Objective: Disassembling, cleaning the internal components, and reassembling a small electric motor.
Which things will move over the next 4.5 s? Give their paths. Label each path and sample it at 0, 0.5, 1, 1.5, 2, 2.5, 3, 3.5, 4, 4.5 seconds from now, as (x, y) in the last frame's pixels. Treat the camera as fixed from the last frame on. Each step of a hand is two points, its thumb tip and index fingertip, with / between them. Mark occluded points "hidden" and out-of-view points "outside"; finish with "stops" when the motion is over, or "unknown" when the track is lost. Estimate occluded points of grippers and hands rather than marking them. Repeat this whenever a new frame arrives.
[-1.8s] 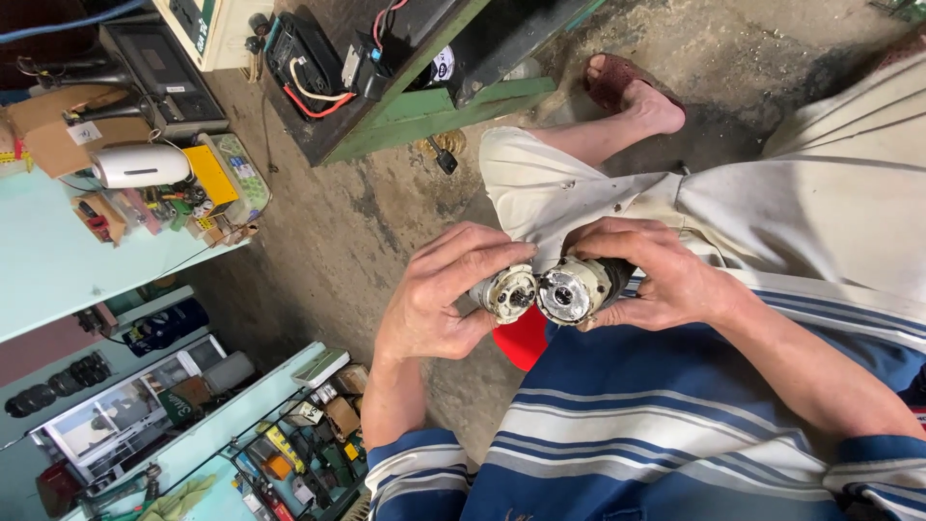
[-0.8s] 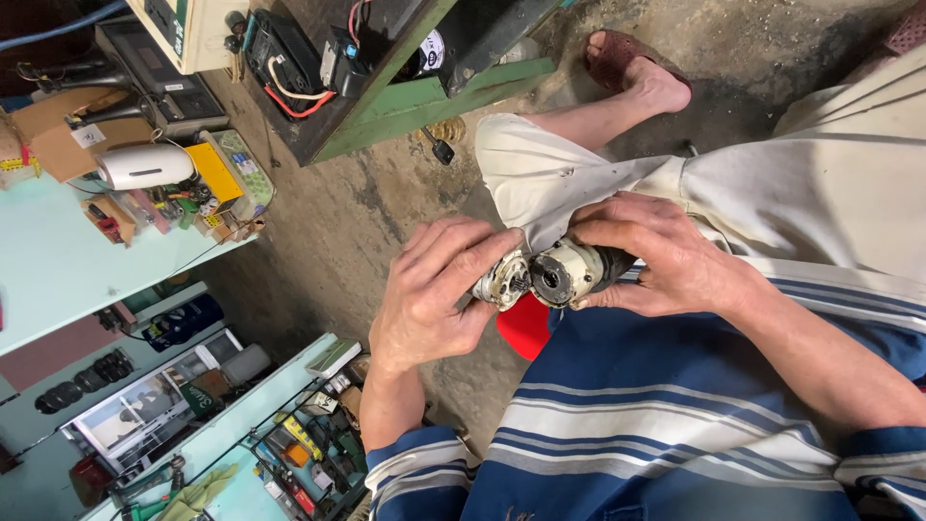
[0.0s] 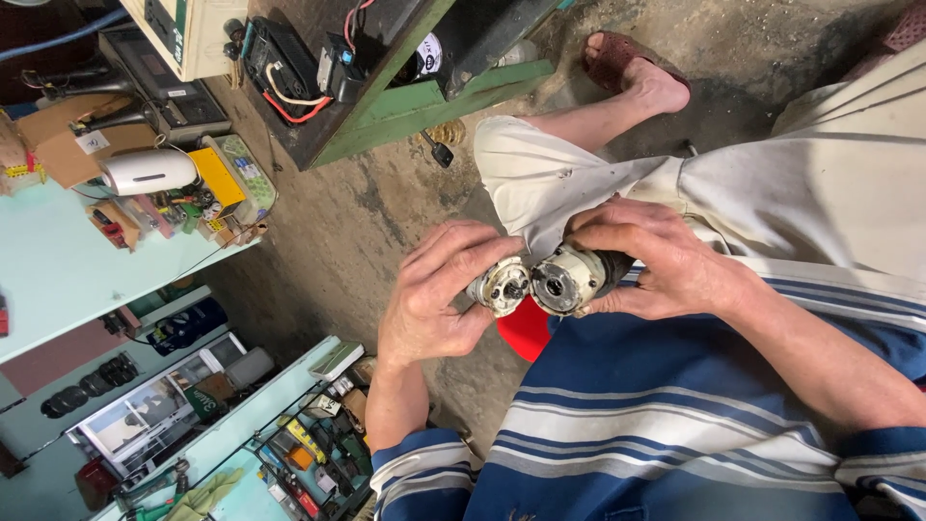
small silver motor with white end plate: (499, 285) (503, 287) (499, 291) (493, 290) (495, 288) (498, 288) (496, 285) (493, 284) (496, 293) (504, 304)
left hand: (519, 281)/(520, 239) (522, 282)/(524, 243) (522, 303)/(516, 251) (517, 306)/(509, 251) (520, 307)/(515, 248) (524, 301)/(517, 243) (523, 294)/(516, 242) (513, 294)/(511, 243) (518, 300)/(518, 247) (525, 311)/(523, 263)
right hand: (578, 303)/(575, 238) (576, 312)/(576, 240) (571, 290)/(584, 235) (577, 277)/(585, 233) (576, 279)/(583, 236) (583, 276)/(582, 233) (581, 282)/(579, 233) (573, 280)/(575, 234) stops

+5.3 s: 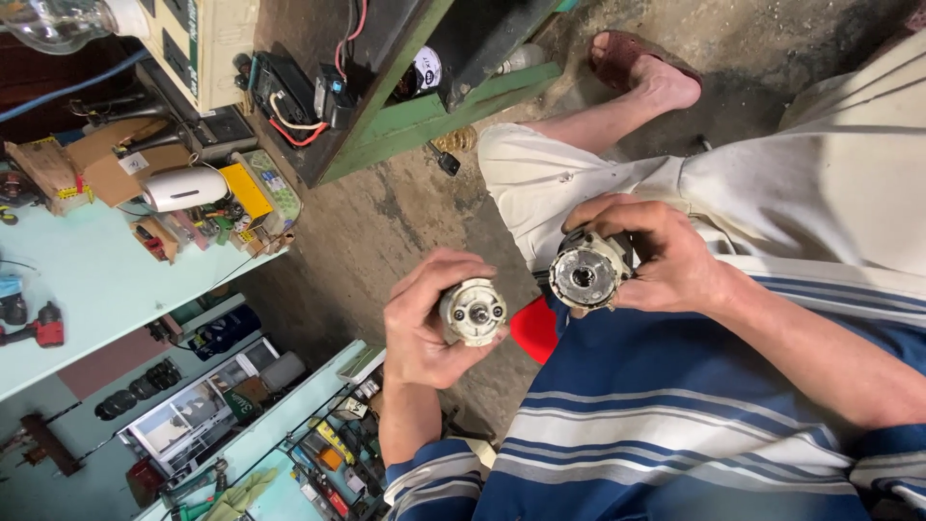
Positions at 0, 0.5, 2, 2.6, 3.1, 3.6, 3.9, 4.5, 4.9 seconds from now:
small silver motor with white end plate: (472, 311) (477, 297) (540, 327) (574, 360) (546, 348) (557, 348) (563, 354) (546, 340) (527, 319)
black and cream drill gearbox with chuck: (590, 269) (568, 274) (582, 268) (597, 286) (606, 291) (614, 284) (618, 292) (602, 285) (601, 287)
left hand: (510, 327)/(496, 272) (534, 317)/(514, 265) (590, 304)/(547, 273) (619, 335)/(562, 302) (601, 349)/(566, 306) (612, 352)/(578, 307) (617, 359)/(582, 320) (600, 342)/(566, 311) (573, 330)/(546, 281)
right hand: (589, 294)/(601, 236) (556, 281)/(586, 237) (600, 286)/(564, 242) (609, 321)/(559, 284) (633, 334)/(562, 291) (649, 325)/(567, 295) (651, 334)/(574, 300) (630, 330)/(556, 289) (609, 327)/(568, 264)

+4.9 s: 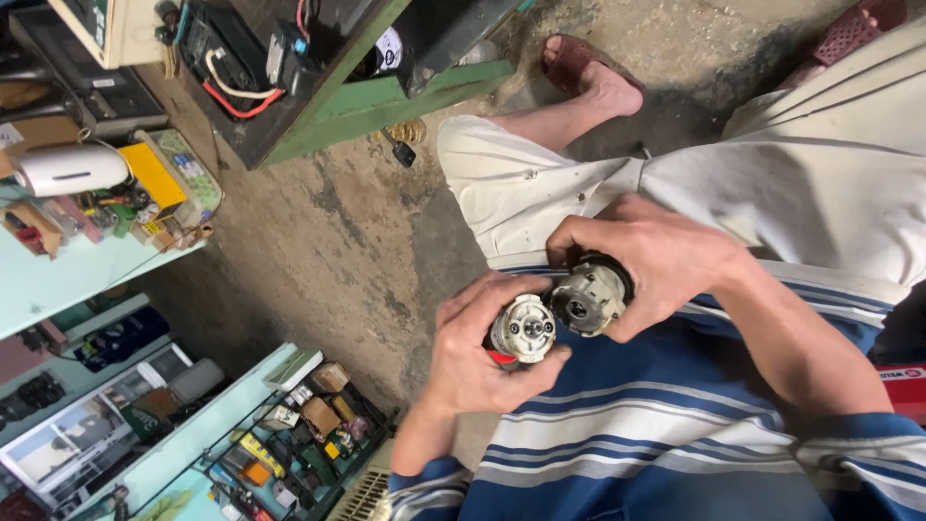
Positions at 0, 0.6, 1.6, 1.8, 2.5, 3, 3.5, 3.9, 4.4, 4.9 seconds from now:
small silver motor with white end plate: (522, 329) (519, 317) (507, 301) (500, 298) (520, 300) (515, 297) (519, 295) (508, 287) (491, 286) (490, 295)
black and cream drill gearbox with chuck: (592, 294) (595, 293) (592, 274) (601, 266) (593, 258) (585, 259) (585, 257) (574, 248) (621, 194) (657, 230)
left hand: (570, 341)/(547, 288) (558, 340)/(549, 282) (536, 315)/(524, 263) (540, 309)/(516, 263) (538, 307)/(534, 261) (532, 298)/(522, 256) (538, 290)/(523, 256) (536, 299)/(514, 248) (531, 318)/(506, 256) (514, 290)/(499, 266)
right hand: (598, 336)/(559, 268) (599, 334)/(567, 286) (605, 295)/(574, 229) (617, 297)/(579, 221) (582, 240)/(581, 209) (574, 216)/(577, 206) (569, 218)/(576, 205) (568, 220)/(564, 191) (621, 213)/(605, 182) (655, 273)/(657, 194)

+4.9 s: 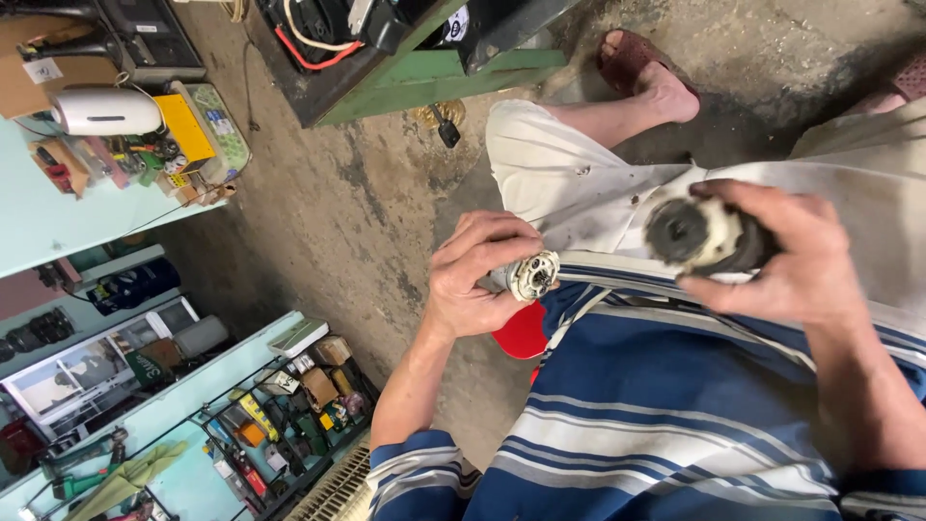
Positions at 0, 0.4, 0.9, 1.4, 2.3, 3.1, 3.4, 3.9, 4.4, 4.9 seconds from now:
small silver motor with white end plate: (525, 275) (538, 276) (537, 275) (545, 281) (534, 278) (525, 282) (522, 282) (514, 273) (520, 264) (517, 259)
black and cream drill gearbox with chuck: (705, 234) (635, 262) (636, 269) (650, 262) (651, 248) (649, 256) (649, 259) (653, 256) (648, 252) (650, 249)
left hand: (548, 274)/(541, 247) (553, 280)/(550, 245) (535, 265)/(535, 251) (546, 271)/(545, 246) (562, 281)/(539, 241) (556, 283)/(530, 248) (560, 285)/(527, 249) (556, 302)/(521, 244) (556, 303)/(530, 238) (559, 297)/(535, 234)
right hand: (694, 278)/(712, 196) (636, 280)/(634, 216) (632, 274)/(637, 224) (642, 299)/(636, 222) (639, 298)/(636, 211) (637, 305)/(633, 220) (641, 305)/(634, 221) (644, 302)/(635, 224) (640, 300)/(633, 215) (636, 300)/(636, 215)

